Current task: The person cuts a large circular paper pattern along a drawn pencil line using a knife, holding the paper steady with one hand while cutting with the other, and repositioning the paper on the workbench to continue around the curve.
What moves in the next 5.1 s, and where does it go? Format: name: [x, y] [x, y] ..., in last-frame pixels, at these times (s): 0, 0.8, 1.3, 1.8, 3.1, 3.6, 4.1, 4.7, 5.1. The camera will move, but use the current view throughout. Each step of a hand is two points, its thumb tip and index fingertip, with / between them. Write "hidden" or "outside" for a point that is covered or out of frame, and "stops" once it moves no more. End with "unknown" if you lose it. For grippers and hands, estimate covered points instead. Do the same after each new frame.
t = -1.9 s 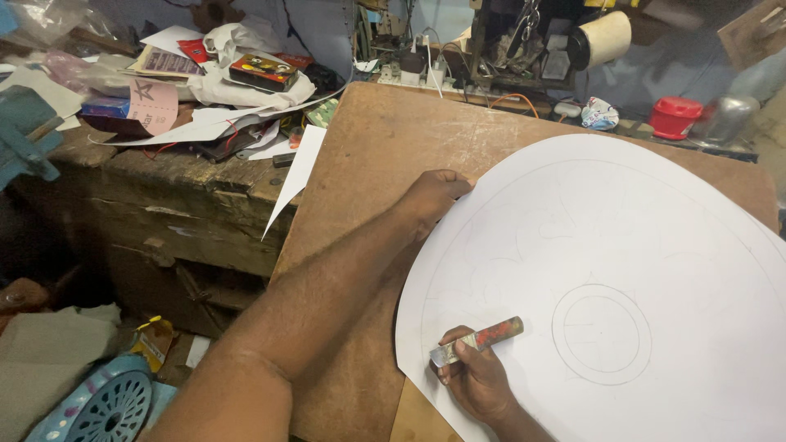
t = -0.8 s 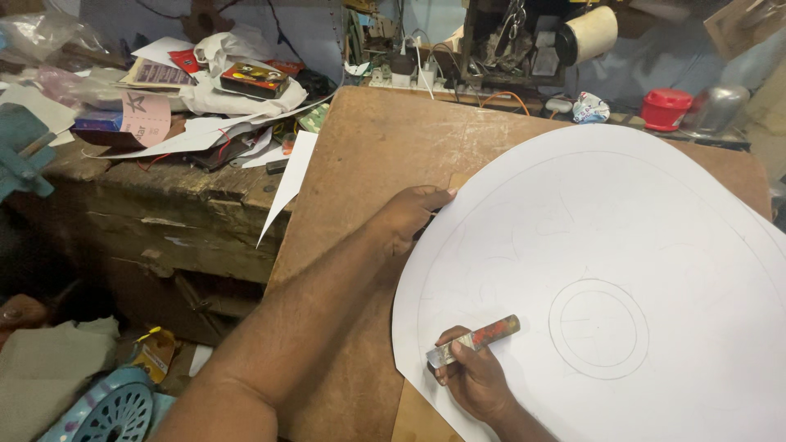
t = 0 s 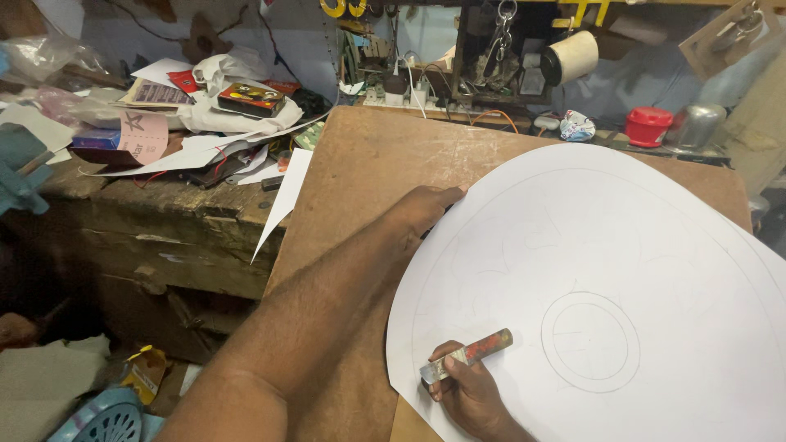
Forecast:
large white paper pattern with pencil circles: [591, 322] [587, 322] [589, 320] [593, 277] [595, 268] [604, 277] [604, 280] [606, 281] [589, 261]
red-handled knife: [469, 354] [467, 355] [471, 361] [520, 385] [570, 415] [602, 435] [596, 437] [601, 434] [622, 382]
left hand: [465, 192]/[472, 207] [461, 193]/[469, 211] [448, 208]/[449, 225] [419, 247]/[423, 262] [425, 277]/[439, 291] [442, 318]/[444, 302] [453, 347]/[458, 343] [444, 333]/[444, 321] [459, 320]/[462, 269]
right hand: [450, 357]/[434, 363] [448, 358]/[433, 362] [437, 365]/[426, 365] [502, 370]/[501, 357] [542, 379]/[537, 363] [568, 398]/[565, 379] [563, 399]/[561, 381] [567, 395]/[565, 378] [588, 352]/[581, 332]

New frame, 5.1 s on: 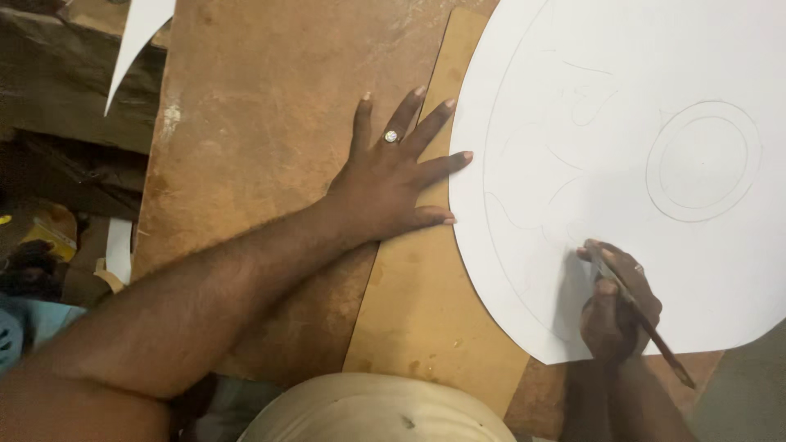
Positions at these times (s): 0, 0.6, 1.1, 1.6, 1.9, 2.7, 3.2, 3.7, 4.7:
large white paper pattern with pencil circles: [669, 166] [616, 158] [575, 143] [559, 139] [555, 139] [545, 131] [550, 131] [558, 129] [556, 123]
red-handled knife: [641, 317] [550, 223] [539, 215] [531, 214] [525, 216] [521, 229] [523, 236] [541, 235] [523, 230]
left hand: [452, 227]/[468, 155] [452, 178]/[461, 163] [455, 177]/[457, 167] [452, 178]/[453, 166] [450, 175]/[453, 167] [451, 168]/[450, 164] [450, 173]/[447, 164] [451, 181]/[452, 162] [445, 178]/[451, 159]
right hand: [606, 276]/[604, 252] [486, 202]/[487, 196] [477, 193]/[477, 190] [473, 193]/[474, 190] [467, 188]/[467, 188] [468, 195]/[465, 197] [470, 203]/[467, 205] [486, 212]/[481, 205] [469, 200]/[466, 200]

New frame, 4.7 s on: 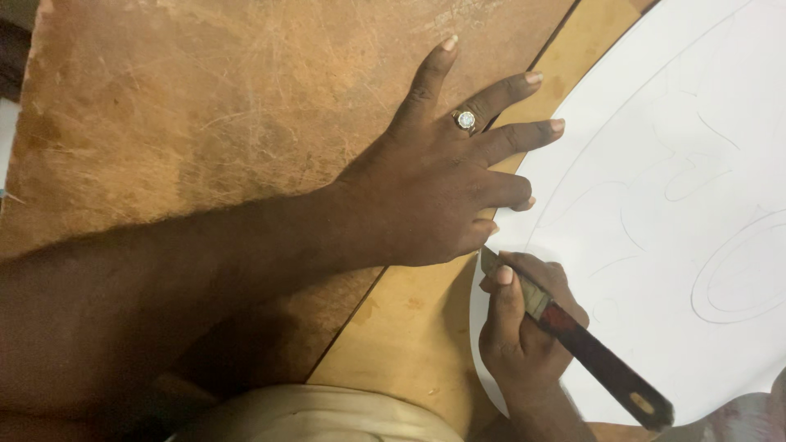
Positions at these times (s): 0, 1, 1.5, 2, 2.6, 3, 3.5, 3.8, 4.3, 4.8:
large white paper pattern with pencil circles: [683, 226] [682, 226] [709, 231] [732, 241] [729, 235] [736, 234] [753, 227] [775, 227] outside outside
red-handled knife: [574, 336] [564, 345] [586, 368] [571, 378] [595, 355] [608, 314] [603, 296] [594, 294] [595, 307] [544, 263]
left hand: [488, 232]/[502, 207] [487, 223]/[500, 209] [476, 272]/[511, 201] [482, 271]/[528, 186] [510, 177]/[543, 149] [506, 181]/[542, 147] [510, 183]/[544, 148] [513, 185]/[548, 147] [510, 196]/[551, 150] [500, 254]/[531, 154]
right hand: [510, 269]/[500, 260] [502, 276]/[497, 267] [525, 305]/[523, 285] [516, 315]/[511, 297] [534, 288]/[530, 269] [541, 250]/[535, 239] [536, 233]/[531, 222] [537, 229]/[528, 221] [533, 260]/[525, 246] [513, 235]/[518, 229]

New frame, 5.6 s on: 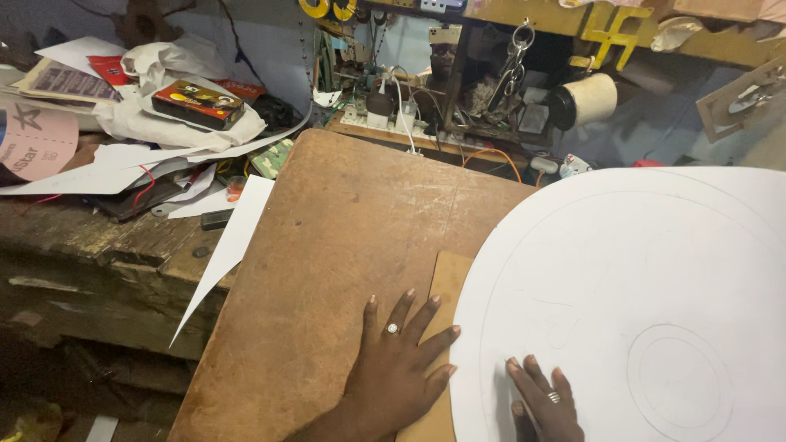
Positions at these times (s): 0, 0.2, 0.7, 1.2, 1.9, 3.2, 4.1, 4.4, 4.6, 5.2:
large white paper pattern with pencil circles: [657, 338] [640, 350] [643, 416] outside outside outside outside outside outside [598, 437]
red-handled knife: [528, 408] [491, 419] outside outside outside outside outside outside outside outside
left hand: [450, 371]/[452, 330] [421, 390]/[413, 347] outside/[371, 399] outside [398, 411]/[407, 419] outside outside outside outside outside
right hand: [520, 394]/[514, 370] [488, 406]/[479, 381] [457, 435]/[448, 404] [463, 439]/[455, 409] [464, 441]/[455, 410] [463, 439]/[452, 409] outside/[455, 415] [461, 440]/[455, 409] outside/[464, 415] outside

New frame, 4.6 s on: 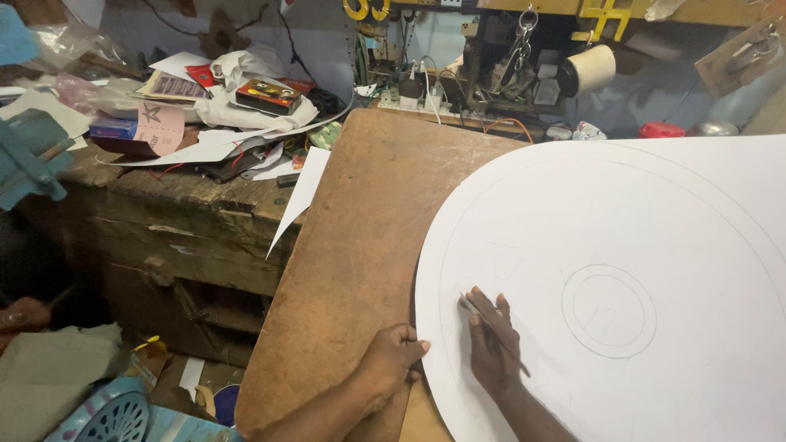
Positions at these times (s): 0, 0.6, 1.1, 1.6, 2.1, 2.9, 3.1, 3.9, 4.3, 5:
large white paper pattern with pencil circles: [609, 302] [577, 319] [579, 317] [586, 306] [615, 261] [679, 293] [655, 297] [621, 238] [620, 273] [623, 284]
red-handled knife: [495, 334] outside hidden hidden hidden outside [736, 47] [460, 250] [482, 304] [533, 400]
left hand: [429, 342]/[430, 348] [383, 350]/[383, 360] [384, 347]/[386, 353] [380, 324]/[387, 321] [371, 323]/[370, 315] [400, 339]/[392, 302] [408, 352]/[395, 303] outside/[521, 436] [431, 414]/[445, 362] [439, 350]/[436, 305]
right hand: [474, 316]/[470, 296] [730, 402]/[727, 401] [700, 380]/[695, 381] [698, 323]/[691, 322] [718, 223]/[708, 217] [704, 72]/[685, 71] [658, 80]/[648, 73] [462, 253]/[440, 255] [454, 303]/[435, 290] [508, 363]/[493, 336]

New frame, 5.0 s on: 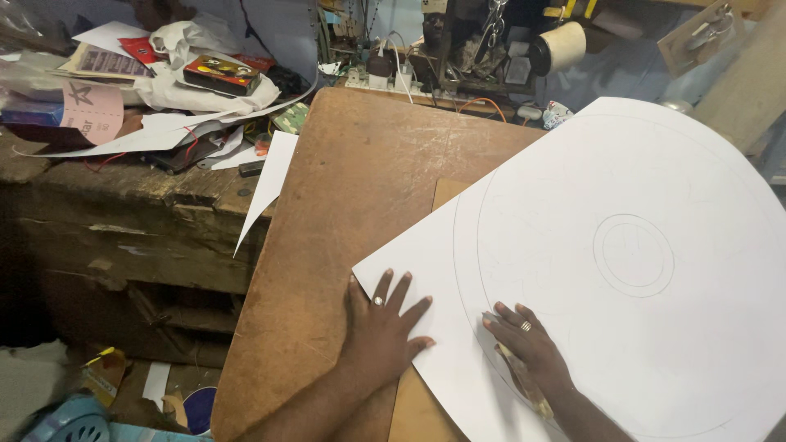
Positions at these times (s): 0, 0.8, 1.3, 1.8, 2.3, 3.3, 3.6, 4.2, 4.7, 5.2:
large white paper pattern with pencil circles: [608, 264] [621, 289] [622, 287] [618, 287] [613, 287] [604, 289] [603, 289] [597, 291] stops
red-handled knife: [523, 381] [562, 386] [546, 269] [539, 264] [524, 231] [519, 228] [519, 228] [517, 225] stops
left hand: [432, 342]/[425, 296] [458, 295]/[446, 255] [458, 325]/[442, 279] [460, 296]/[446, 258] stops
right hand: [497, 347]/[482, 321] [531, 356]/[517, 337] [517, 261]/[504, 259] [505, 258]/[496, 263] [492, 231]/[485, 236] [489, 228]/[481, 236] stops

